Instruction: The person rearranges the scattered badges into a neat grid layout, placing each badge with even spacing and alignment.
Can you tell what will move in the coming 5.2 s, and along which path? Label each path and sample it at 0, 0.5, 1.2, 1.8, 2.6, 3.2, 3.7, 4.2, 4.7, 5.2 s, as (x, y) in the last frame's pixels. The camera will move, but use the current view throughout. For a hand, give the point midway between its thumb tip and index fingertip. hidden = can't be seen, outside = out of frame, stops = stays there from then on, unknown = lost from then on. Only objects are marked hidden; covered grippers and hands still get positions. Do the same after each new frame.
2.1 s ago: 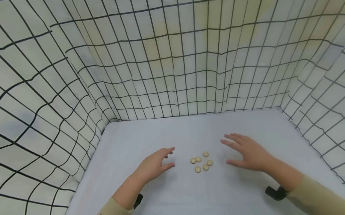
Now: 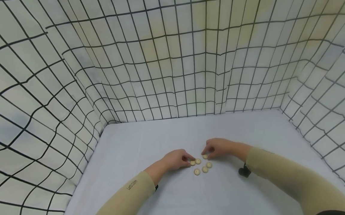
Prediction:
round cream badge: (205, 156) (205, 157) (205, 155) (204, 155) (204, 152) (200, 146) (193, 139) (188, 136) stops
right hand: (198, 157) (198, 157) (198, 155) (197, 156) (196, 154) (192, 148) (186, 141) (182, 137) (180, 136) (180, 135)

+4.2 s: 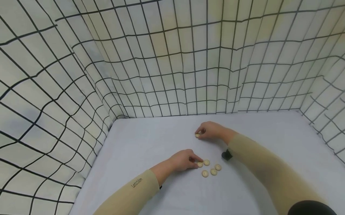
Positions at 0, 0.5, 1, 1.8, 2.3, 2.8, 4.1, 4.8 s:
right hand: (190, 136) (189, 135) (189, 134) (195, 138) (206, 153) (213, 166) (210, 168) (210, 163)

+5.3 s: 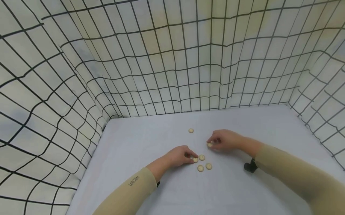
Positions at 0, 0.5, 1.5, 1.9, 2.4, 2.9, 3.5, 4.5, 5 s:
round cream badge: (210, 145) (203, 131) (198, 129) stops
right hand: (202, 145) (195, 132) (191, 130) (192, 131) (198, 140) (202, 157) (201, 165) (201, 167) (201, 168)

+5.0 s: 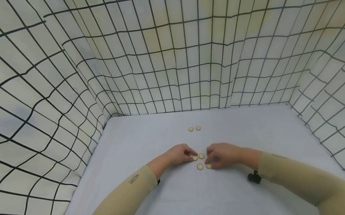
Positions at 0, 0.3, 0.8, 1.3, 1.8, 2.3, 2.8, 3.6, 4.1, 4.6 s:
round cream badge: (209, 165) (209, 165) (211, 157) (210, 138) (207, 128) stops
right hand: (201, 166) (201, 166) (203, 157) (202, 140) (200, 129) (198, 129) (199, 128) (201, 147) (197, 159) (194, 166)

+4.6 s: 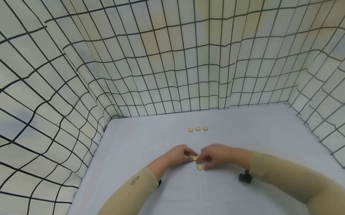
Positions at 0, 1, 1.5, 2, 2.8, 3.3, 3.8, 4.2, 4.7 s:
round cream badge: (199, 167) (200, 167) (202, 161) (206, 144) (207, 135) stops
right hand: (194, 166) (193, 168) (195, 161) (199, 145) (200, 135) (200, 135) (201, 137) (197, 148) (195, 155)

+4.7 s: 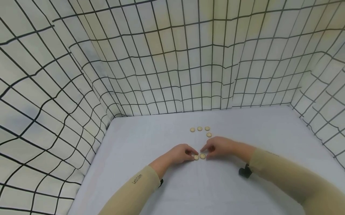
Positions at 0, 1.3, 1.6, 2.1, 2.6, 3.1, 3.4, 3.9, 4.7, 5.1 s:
round cream badge: (203, 156) (203, 156) (204, 151) (203, 138) stops
right hand: (197, 155) (196, 156) (197, 152) (195, 139) (195, 137) (195, 136) (197, 135) (201, 134) (201, 128) (200, 129)

